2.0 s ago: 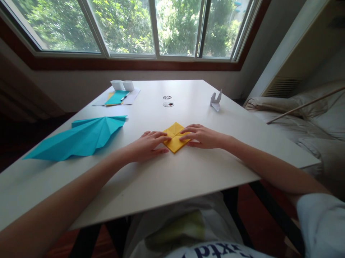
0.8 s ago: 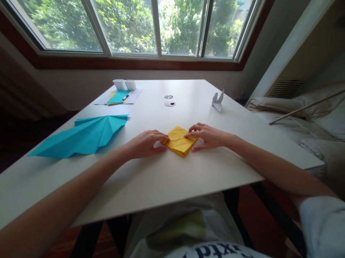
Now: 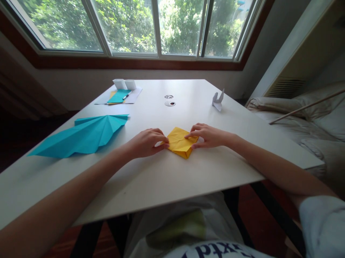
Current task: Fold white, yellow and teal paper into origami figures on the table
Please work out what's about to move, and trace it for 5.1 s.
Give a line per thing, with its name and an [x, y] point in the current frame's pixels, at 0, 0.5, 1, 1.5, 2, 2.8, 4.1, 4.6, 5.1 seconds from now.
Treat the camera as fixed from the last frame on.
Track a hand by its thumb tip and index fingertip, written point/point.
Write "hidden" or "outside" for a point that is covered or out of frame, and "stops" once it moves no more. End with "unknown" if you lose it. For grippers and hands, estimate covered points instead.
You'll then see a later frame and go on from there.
left hand: [168, 146]/[170, 146] [170, 151]/[169, 146] [171, 150]/[171, 146] [170, 145]/[170, 144] [168, 138]/[171, 131] [179, 155]/[180, 143] [172, 155]/[164, 143] [166, 147]/[167, 131] [166, 142]/[172, 134]
right hand: [192, 148]/[185, 139] [191, 146]/[188, 144] [189, 134]/[189, 136] [190, 138]/[188, 135] [191, 134]/[185, 126] [188, 140]/[182, 140] [199, 143]/[197, 143] [197, 142]/[193, 140] [195, 143]/[189, 138]

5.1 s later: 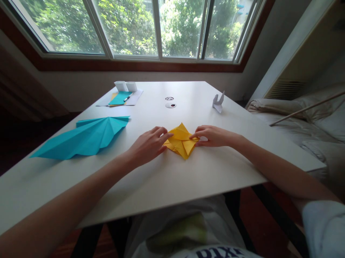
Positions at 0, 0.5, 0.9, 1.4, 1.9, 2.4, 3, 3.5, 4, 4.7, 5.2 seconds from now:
yellow folded origami paper: [182, 141] [179, 141] [180, 142] [181, 142] [181, 142] [180, 137] [182, 126] [180, 138] stops
left hand: [167, 145]/[173, 136] [165, 145]/[171, 135] [166, 147]/[172, 132] [167, 147]/[172, 135] [167, 146]/[166, 145] [164, 140]/[164, 141] [164, 130]/[166, 127] [165, 138]/[169, 140] [173, 148]/[180, 148] [165, 143]/[164, 143] [163, 142]/[164, 141]
right hand: [196, 145]/[190, 140] [194, 143]/[188, 142] [195, 137]/[191, 139] [196, 134]/[193, 138] [195, 142]/[189, 142] [193, 146]/[187, 138] [196, 125]/[193, 120] [191, 136]/[188, 126] [188, 142]/[181, 142] [194, 142]/[191, 136] [194, 142]/[191, 134]

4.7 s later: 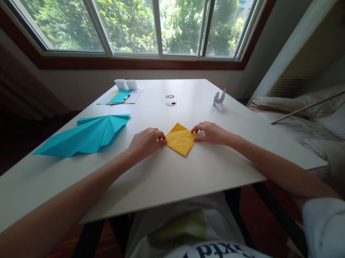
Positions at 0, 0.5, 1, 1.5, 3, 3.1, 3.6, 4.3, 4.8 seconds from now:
left hand: [165, 140]/[164, 141] [163, 140]/[164, 139] [163, 140]/[164, 140] [164, 141]/[166, 143] [174, 160]/[183, 150] [173, 160]/[182, 151] [172, 163]/[177, 150] [179, 162]/[185, 150] [179, 161]/[186, 150]
right hand: [194, 140]/[192, 134] [194, 140]/[191, 132] [194, 140]/[194, 132] [195, 140]/[189, 128] [189, 147]/[191, 141] [189, 147]/[193, 141] [189, 145]/[196, 140] [190, 135]/[189, 127] [189, 135]/[186, 129]

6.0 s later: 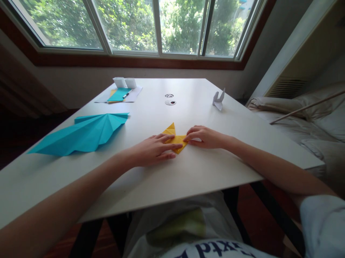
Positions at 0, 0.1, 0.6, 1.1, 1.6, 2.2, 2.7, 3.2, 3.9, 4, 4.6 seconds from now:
yellow folded origami paper: [175, 140] [175, 139] [174, 140] [175, 140] [173, 137] [178, 127] [177, 136] [180, 140] [179, 136] stops
left hand: [174, 156]/[182, 147] [174, 158]/[182, 148] [172, 163]/[182, 149] [172, 162]/[181, 148] [177, 167]/[184, 148] [180, 154]/[182, 149] [168, 143]/[160, 135] [172, 147]/[177, 147] [171, 141]/[175, 132] [170, 140]/[173, 135] [171, 146]/[181, 145]
right hand: [189, 143]/[183, 143] [188, 142]/[181, 141] [188, 142]/[181, 139] [193, 138]/[198, 142] [186, 140]/[187, 136] [190, 134]/[192, 129] [194, 135]/[191, 135] [189, 143]/[186, 142] [185, 140]/[185, 138] [185, 140]/[183, 131] [185, 142]/[182, 143]

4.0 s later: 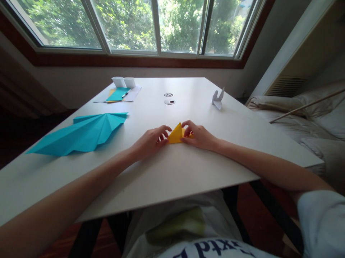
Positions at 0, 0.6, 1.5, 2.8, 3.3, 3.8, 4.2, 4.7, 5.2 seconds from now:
yellow folded origami paper: [177, 135] [178, 134] [180, 135] [175, 126] [176, 132] [177, 130] [181, 131] stops
left hand: [168, 140]/[172, 134] [170, 146]/[180, 144] [171, 147]/[179, 145] [166, 130]/[169, 126] [175, 133]/[174, 120] [179, 133]/[174, 121] [178, 135]/[177, 125] [175, 138]/[182, 134] [173, 136]/[179, 134]
right hand: [183, 139]/[181, 130] [183, 141]/[181, 142] [183, 145]/[179, 137] [183, 143]/[180, 144] [179, 134]/[181, 136] [178, 137]/[182, 130] [183, 131]/[183, 126] [185, 127]/[185, 125] [188, 125]/[186, 123]

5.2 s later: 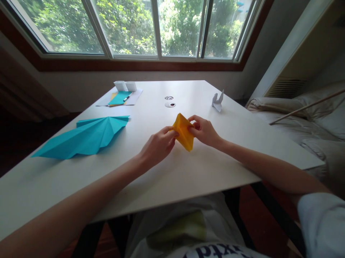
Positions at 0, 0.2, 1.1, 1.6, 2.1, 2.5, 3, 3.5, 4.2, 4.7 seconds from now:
yellow folded origami paper: [183, 132] [182, 130] [181, 131] [181, 134] [182, 138] [178, 131] [175, 140] [177, 142] [179, 141] [180, 141]
left hand: [174, 139]/[180, 137] [175, 136]/[177, 133] [185, 138]/[178, 128] [180, 139]/[180, 124] [176, 132]/[181, 126] [169, 129]/[177, 125] [171, 134]/[176, 127] [173, 144]/[176, 136] [174, 143]/[177, 141] [176, 143]/[179, 132]
right hand: [189, 128]/[187, 126] [186, 128]/[185, 124] [180, 136]/[179, 128] [183, 134]/[181, 126] [184, 132]/[183, 126] [187, 129]/[185, 126] [185, 138]/[180, 131] [185, 141]/[180, 137] [185, 139]/[179, 139] [184, 135]/[179, 136]

